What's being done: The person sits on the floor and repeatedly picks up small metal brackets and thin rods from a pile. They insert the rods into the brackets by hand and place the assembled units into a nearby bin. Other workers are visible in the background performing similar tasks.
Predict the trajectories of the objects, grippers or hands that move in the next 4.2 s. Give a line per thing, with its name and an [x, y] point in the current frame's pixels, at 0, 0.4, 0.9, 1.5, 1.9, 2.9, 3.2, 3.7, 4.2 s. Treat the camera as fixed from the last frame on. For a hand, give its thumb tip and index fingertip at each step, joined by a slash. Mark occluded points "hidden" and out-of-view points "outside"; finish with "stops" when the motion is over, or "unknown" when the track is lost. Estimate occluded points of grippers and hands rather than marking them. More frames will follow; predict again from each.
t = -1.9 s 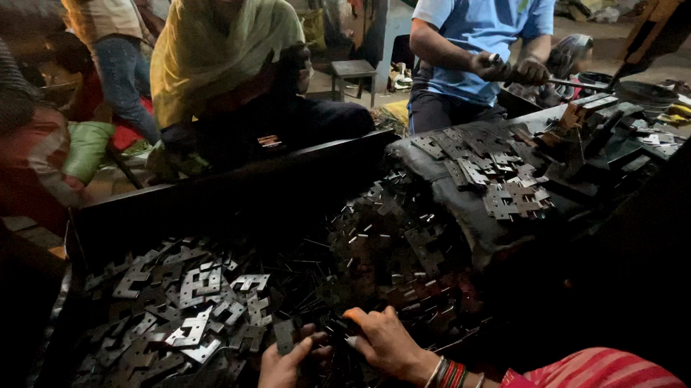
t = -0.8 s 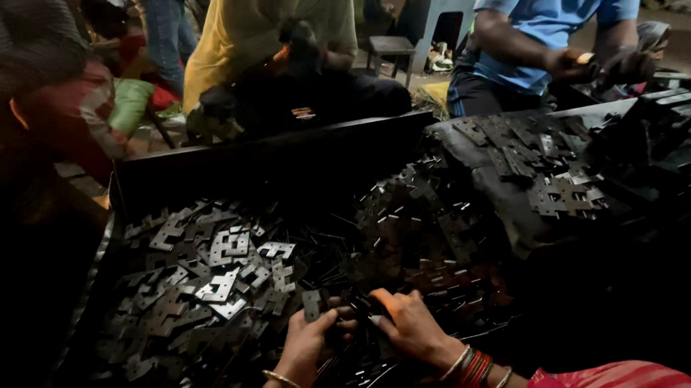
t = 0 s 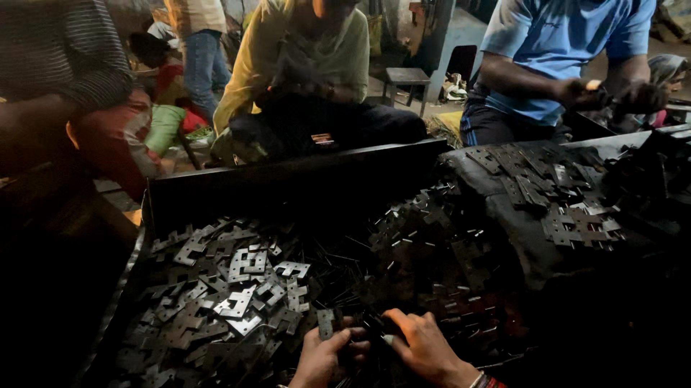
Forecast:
small metal hinge bracket: [326, 323] [326, 324] [324, 324] [327, 325] [327, 326] [310, 328] [311, 330] [326, 320] [328, 320]
right hand: [389, 340]/[385, 319] [386, 343]/[383, 323] [387, 342]/[382, 317] [388, 345]/[380, 316] [385, 346]/[381, 315] [377, 367]/[372, 345] [387, 377]/[381, 357] [381, 370]/[377, 357] [398, 305]/[398, 297]

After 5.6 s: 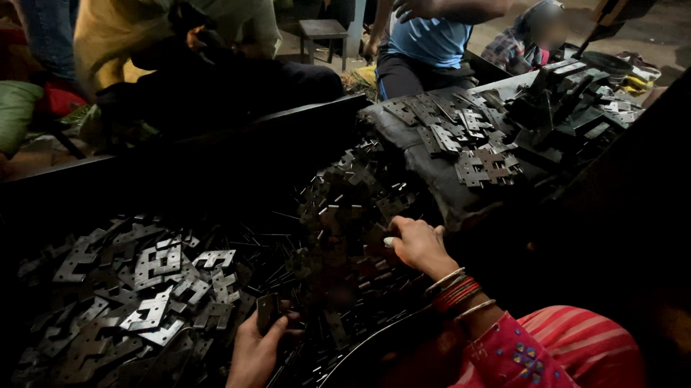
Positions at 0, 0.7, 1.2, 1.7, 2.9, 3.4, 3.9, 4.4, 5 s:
small metal hinge bracket: [267, 313] [269, 312] [275, 317] [279, 323] [273, 323] [276, 323] [268, 308] [272, 310] [269, 314]
left hand: [283, 316]/[286, 306] [285, 319]/[291, 307] [292, 325]/[294, 309] [294, 331]/[295, 313] [290, 325]/[289, 309] [291, 325]/[291, 308] [285, 314]/[290, 307] [287, 317]/[290, 305] [284, 321]/[285, 307]
right hand: [387, 242]/[393, 232] [355, 251]/[367, 241] [321, 357]/[324, 338] [322, 363]/[329, 348] [328, 350]/[328, 344] [330, 353]/[336, 346] [317, 356]/[334, 344] stops

